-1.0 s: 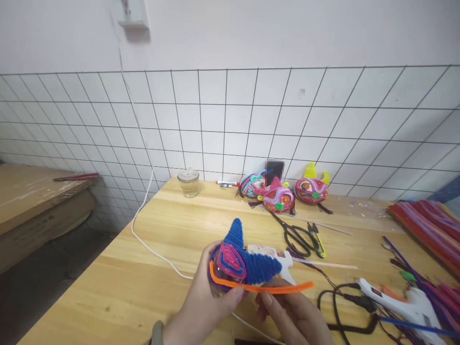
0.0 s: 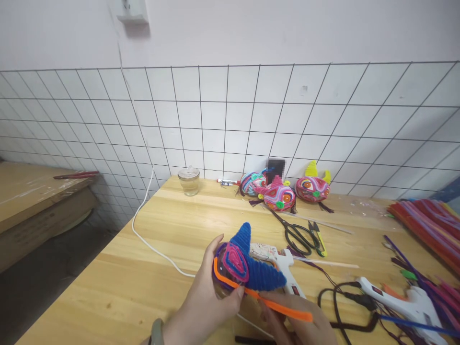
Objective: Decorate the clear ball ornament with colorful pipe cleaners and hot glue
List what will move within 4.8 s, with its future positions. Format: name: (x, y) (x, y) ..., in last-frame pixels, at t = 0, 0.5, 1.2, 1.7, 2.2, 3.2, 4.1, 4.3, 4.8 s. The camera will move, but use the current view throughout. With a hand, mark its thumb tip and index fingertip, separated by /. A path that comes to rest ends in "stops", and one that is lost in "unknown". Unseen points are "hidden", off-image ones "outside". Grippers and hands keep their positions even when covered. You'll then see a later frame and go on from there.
ball ornament with blue ears: (235, 268) (237, 272) (236, 272) (237, 273) (239, 275) (240, 278) (243, 284) stops
orange pipe cleaner: (255, 295) (247, 295) (246, 295) (249, 299) (253, 300) (251, 302) (244, 305) stops
left hand: (243, 286)/(222, 238) (247, 294)/(225, 238) (239, 291)/(221, 237) (245, 300)/(225, 238) (251, 300)/(226, 239) (245, 309)/(231, 244) (255, 329)/(244, 251) (257, 320)/(247, 253) (253, 321)/(245, 252)
right hand: (267, 310)/(260, 299) (270, 297)/(265, 289) (269, 301)/(260, 301) (269, 303)/(266, 286) (263, 301)/(255, 300) (258, 305)/(252, 286) (264, 334)/(248, 302) (261, 308)/(248, 297) (258, 304)/(252, 287)

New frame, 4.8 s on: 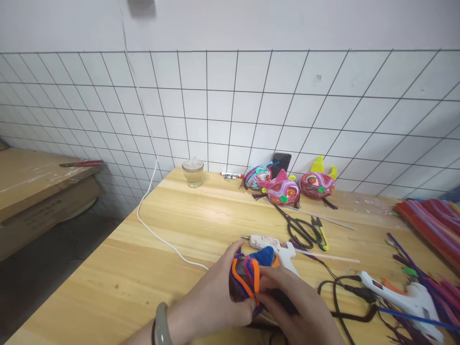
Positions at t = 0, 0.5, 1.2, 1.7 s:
ball ornament with blue ears: (247, 274) (245, 268) (233, 252) (216, 233)
orange pipe cleaner: (251, 290) (241, 272) (243, 270) (224, 250)
left hand: (256, 307)/(249, 243) (260, 291)/(242, 237) (236, 272)/(221, 224) (218, 246)/(200, 209)
right hand: (262, 291)/(256, 275) (273, 312)/(252, 290) (285, 275)/(275, 263) (282, 265)/(291, 265)

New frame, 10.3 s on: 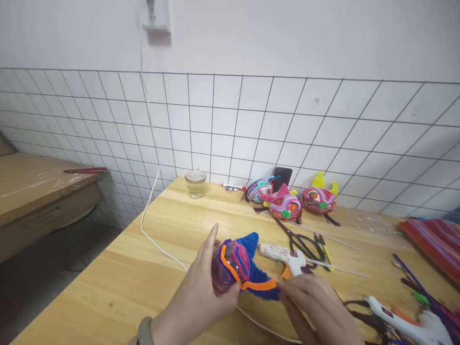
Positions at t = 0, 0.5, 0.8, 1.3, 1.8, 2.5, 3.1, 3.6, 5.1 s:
ball ornament with blue ears: (233, 265) (239, 272) (245, 278) (249, 277) (245, 279) (245, 285) stops
orange pipe cleaner: (243, 285) (254, 290) (256, 294) (255, 285) (238, 279) (241, 286) (244, 286) (241, 283) (240, 278)
left hand: (232, 282)/(214, 226) (245, 284)/(216, 236) (254, 293)/(222, 243) (257, 291)/(221, 243) (248, 274)/(221, 245) (244, 271)/(229, 250) (245, 272)/(232, 252) (245, 271)/(232, 253) (241, 266)/(229, 252)
right hand: (285, 298)/(278, 288) (270, 305)/(261, 291) (275, 302)/(266, 295) (275, 301)/(264, 290) (274, 311)/(255, 290) (270, 314)/(255, 297) (275, 315)/(259, 302) (272, 313)/(260, 301) (277, 320)/(266, 296)

